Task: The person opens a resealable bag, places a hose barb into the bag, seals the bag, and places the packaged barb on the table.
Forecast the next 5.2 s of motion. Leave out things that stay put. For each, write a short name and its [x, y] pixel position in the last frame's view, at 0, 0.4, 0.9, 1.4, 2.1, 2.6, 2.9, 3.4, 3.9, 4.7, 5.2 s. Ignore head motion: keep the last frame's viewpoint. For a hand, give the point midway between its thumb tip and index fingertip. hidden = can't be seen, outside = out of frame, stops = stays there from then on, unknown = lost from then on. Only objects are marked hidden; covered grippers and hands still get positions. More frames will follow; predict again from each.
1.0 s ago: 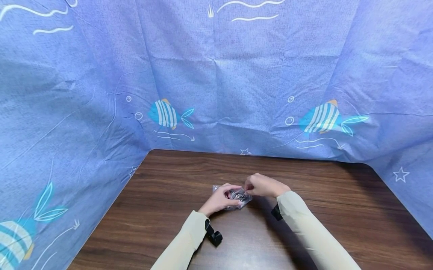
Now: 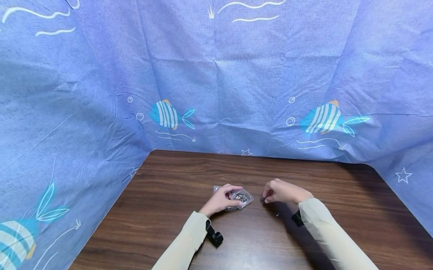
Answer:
small metal hose barb: [277, 215] [277, 215] [278, 215] [278, 214] [271, 209] [264, 202] [260, 199] [254, 195] [248, 192] hidden hidden
left hand: [242, 197] [243, 198] [243, 198] [243, 198] [242, 198] [242, 198] [242, 198] [242, 198] [242, 198] [242, 198] [238, 188]
right hand: [266, 202] [275, 210] [280, 217] [279, 218] [274, 211] [268, 204] [264, 201] [257, 197] [250, 196] [248, 197] [248, 199]

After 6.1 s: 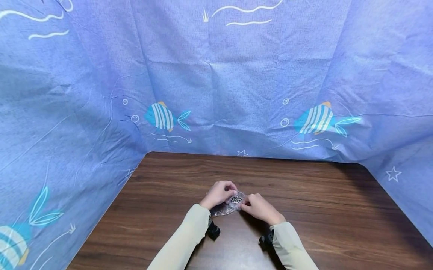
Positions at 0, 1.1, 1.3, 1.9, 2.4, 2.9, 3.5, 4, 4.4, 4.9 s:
clear resealable plastic bag: [231, 203] [240, 197] [242, 195] stops
left hand: [237, 193] [233, 181] [233, 179] [233, 176] [232, 176] [233, 176] [235, 177] stops
right hand: [243, 210] [257, 185] [258, 181] [260, 177] [259, 178] [257, 177] [254, 180] [254, 179] [251, 180] [250, 181]

